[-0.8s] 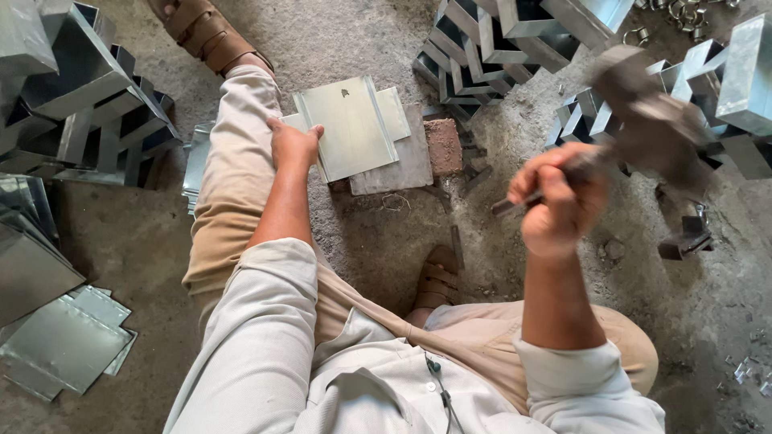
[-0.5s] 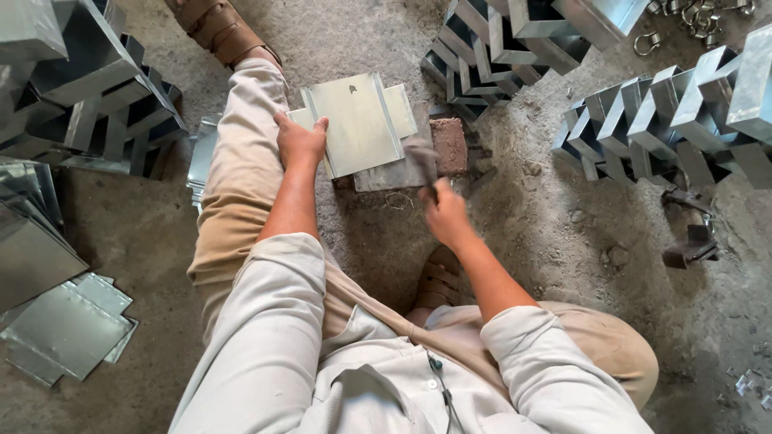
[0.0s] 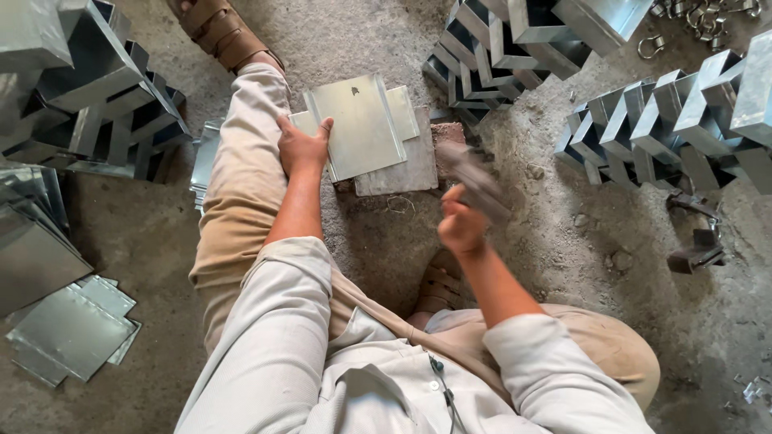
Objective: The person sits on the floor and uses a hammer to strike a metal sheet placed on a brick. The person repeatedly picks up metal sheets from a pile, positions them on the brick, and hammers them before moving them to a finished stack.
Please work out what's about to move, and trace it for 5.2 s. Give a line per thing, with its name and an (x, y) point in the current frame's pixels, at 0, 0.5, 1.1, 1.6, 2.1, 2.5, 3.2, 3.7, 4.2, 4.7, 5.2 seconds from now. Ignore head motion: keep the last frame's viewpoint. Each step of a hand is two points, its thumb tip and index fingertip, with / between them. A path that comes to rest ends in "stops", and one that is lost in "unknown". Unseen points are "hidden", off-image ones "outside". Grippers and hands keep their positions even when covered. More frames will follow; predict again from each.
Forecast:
steel-headed hammer: (470, 187) (523, 210) (455, 175) (470, 179) (527, 197) (524, 124) (549, 179) (578, 178) (562, 136) (506, 108) (462, 109)
flat metal sheet with side tabs and dark mark: (357, 127) (358, 132) (358, 131) (357, 134) (358, 136) (361, 137) (360, 132) (363, 130) (360, 126) (368, 137) (370, 138)
left hand: (330, 122)/(283, 119) (332, 128)/(282, 124) (333, 129)/(287, 125) (331, 132)/(283, 128) (335, 133)/(287, 129) (337, 132)/(288, 125) (337, 129)/(289, 126) (340, 126)/(289, 122) (337, 125)/(286, 117) (344, 134)/(296, 129) (347, 139)/(298, 133)
right hand: (453, 200)/(451, 206) (501, 225)/(483, 201) (440, 205)/(438, 209) (460, 207)/(453, 208) (499, 215)/(482, 205) (509, 187)/(486, 183) (502, 206)/(479, 184) (520, 218)/(498, 194) (521, 194)/(497, 177) (499, 175)/(483, 176) (466, 175)/(457, 181)

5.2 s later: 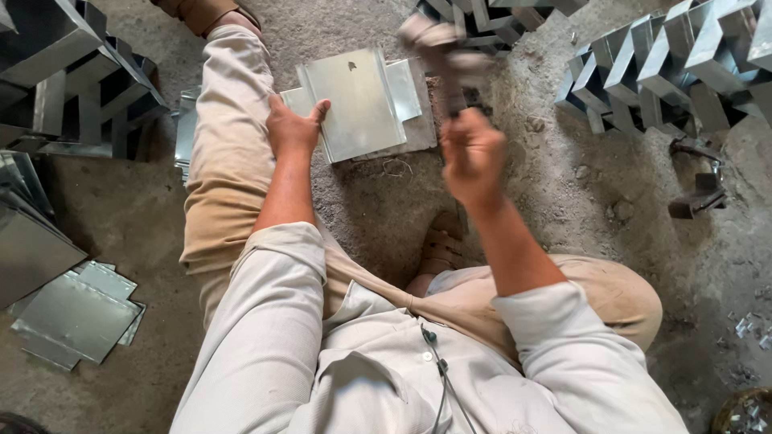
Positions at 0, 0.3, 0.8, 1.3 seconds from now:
steel-headed hammer: (446, 63) (440, 122) (510, 150) (549, 148)
right hand: (454, 134)/(445, 142) (432, 154)/(435, 167) (483, 177)/(467, 153) (497, 172)/(480, 148)

